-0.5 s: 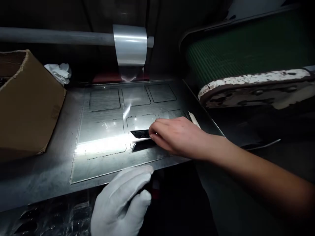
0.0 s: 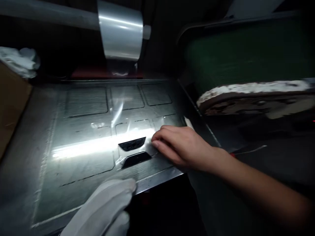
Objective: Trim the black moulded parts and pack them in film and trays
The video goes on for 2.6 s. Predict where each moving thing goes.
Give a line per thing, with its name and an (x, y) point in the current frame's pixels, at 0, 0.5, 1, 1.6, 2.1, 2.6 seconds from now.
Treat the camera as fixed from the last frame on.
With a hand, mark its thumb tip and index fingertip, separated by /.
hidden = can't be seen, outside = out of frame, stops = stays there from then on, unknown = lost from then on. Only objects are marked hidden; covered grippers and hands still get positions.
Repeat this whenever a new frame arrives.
cream utility knife: (188, 123) (187, 131) (132, 149) (183, 137) (175, 128) (182, 130)
black trapezoid moulded part: (136, 159) (136, 159) (136, 159) (136, 159) (130, 169) outside
right hand: (156, 145)/(155, 144) (189, 139)/(182, 131) (139, 151)/(133, 149) (193, 138)/(182, 133) (186, 132)/(178, 123) outside

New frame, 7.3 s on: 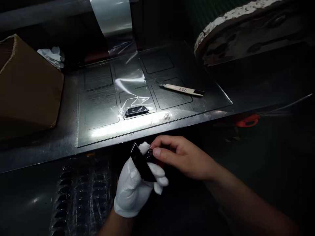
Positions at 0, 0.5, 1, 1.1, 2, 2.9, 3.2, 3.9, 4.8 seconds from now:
cream utility knife: (182, 90) (182, 90) (182, 90) (182, 90) (182, 90) (182, 90) (182, 90) (172, 90) (172, 166)
black trapezoid moulded part: (141, 163) (153, 163) (153, 167) (149, 156) (150, 167) hidden hidden (121, 165) (160, 174)
small black curved sprue: (150, 154) (161, 154) (162, 159) (161, 155) (156, 161) hidden hidden hidden hidden
left hand: (135, 167)/(144, 147) (146, 167)/(155, 146) (147, 172)/(159, 150) (137, 162)/(154, 148) (153, 171)/(157, 155) unknown
right hand: (151, 152)/(151, 157) (163, 153)/(162, 158) (165, 159)/(163, 166) (163, 156)/(158, 157) (154, 160)/(156, 162) (65, 158)/(53, 166) outside (175, 94)/(169, 90) (181, 217)/(169, 171)

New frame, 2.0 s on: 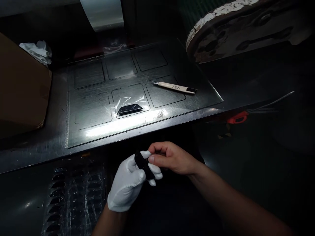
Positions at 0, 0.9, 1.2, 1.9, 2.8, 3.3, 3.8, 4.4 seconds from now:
cream utility knife: (175, 87) (175, 87) (175, 87) (165, 88) (166, 164) (160, 167) (157, 169) (161, 170)
black trapezoid moulded part: (144, 166) hidden hidden (112, 165) (153, 173) (148, 176) (146, 175) (149, 167)
right hand: (148, 158)/(150, 161) (50, 160)/(37, 169) outside (168, 92)/(163, 88) (172, 214)/(162, 169) (162, 219)/(162, 172) (155, 208)/(163, 171) (157, 194)/(166, 170)

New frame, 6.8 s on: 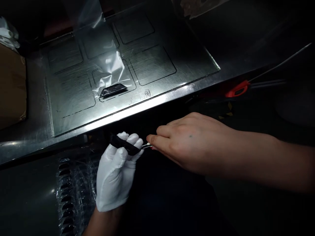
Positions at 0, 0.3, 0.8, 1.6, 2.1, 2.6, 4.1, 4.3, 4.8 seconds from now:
cream utility knife: (149, 145) (151, 142) (160, 86) (178, 63) stops
red air blow gun: (237, 89) (237, 89) (237, 89) (239, 88) (245, 141) (195, 144) (237, 90) stops
black trapezoid moulded part: (125, 145) (128, 144) (136, 134) (166, 114) (153, 134) (152, 134) (165, 130) (159, 132) (150, 133)
left hand: (123, 144)/(125, 135) (133, 145)/(128, 135) (137, 134)/(133, 124) (168, 110)/(167, 104) (155, 130)/(155, 130) (147, 129)/(149, 129) (155, 123)/(172, 122) (147, 126)/(166, 123) (137, 129)/(156, 125)
right hand: (160, 145)/(154, 144) (165, 141)/(158, 140) (171, 87)/(161, 84) (210, 97)/(212, 92) (235, 146)/(227, 142) (195, 149)/(195, 146) (179, 120)/(171, 125) (171, 124)/(166, 129) (161, 131)/(158, 135)

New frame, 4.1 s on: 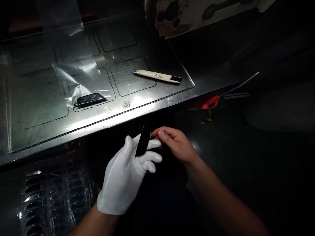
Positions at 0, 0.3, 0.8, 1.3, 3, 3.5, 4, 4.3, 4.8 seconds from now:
cream utility knife: (157, 77) (157, 77) (157, 77) (157, 77) hidden hidden (149, 79) (146, 67) (74, 87)
black trapezoid moulded part: (143, 142) (136, 144) (128, 146) (130, 143) (73, 86) (81, 86) stops
left hand: (132, 136)/(150, 134) (123, 140)/(143, 136) (111, 144)/(132, 138) (111, 142)/(134, 138) outside/(47, 132) unknown
right hand: (157, 132)/(151, 135) (149, 136)/(145, 140) (139, 143)/(137, 146) (140, 144)/(139, 148) (84, 79)/(91, 83) (113, 66)/(114, 69) (155, 79)/(158, 79) (147, 71)/(149, 66) (83, 80)/(73, 84)

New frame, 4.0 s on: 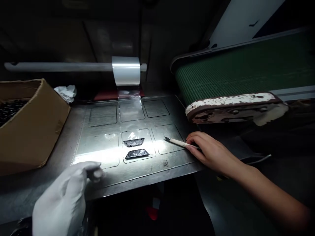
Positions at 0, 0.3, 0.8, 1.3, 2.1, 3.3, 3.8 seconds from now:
cream utility knife: (181, 144) (183, 139) (131, 145) (183, 139) stops
black trapezoid moulded part: (137, 154) (137, 154) (137, 154) (137, 154) (119, 218) outside hidden
left hand: (90, 162)/(96, 160) (122, 146)/(121, 139) (124, 150)/(125, 142) (125, 152)/(127, 147) (124, 225)/(128, 224) outside unknown
right hand: (189, 147)/(189, 145) (184, 142)/(186, 139) (141, 143)/(131, 143) (191, 142)/(181, 137) outside/(130, 219) (139, 202)/(140, 197) unknown

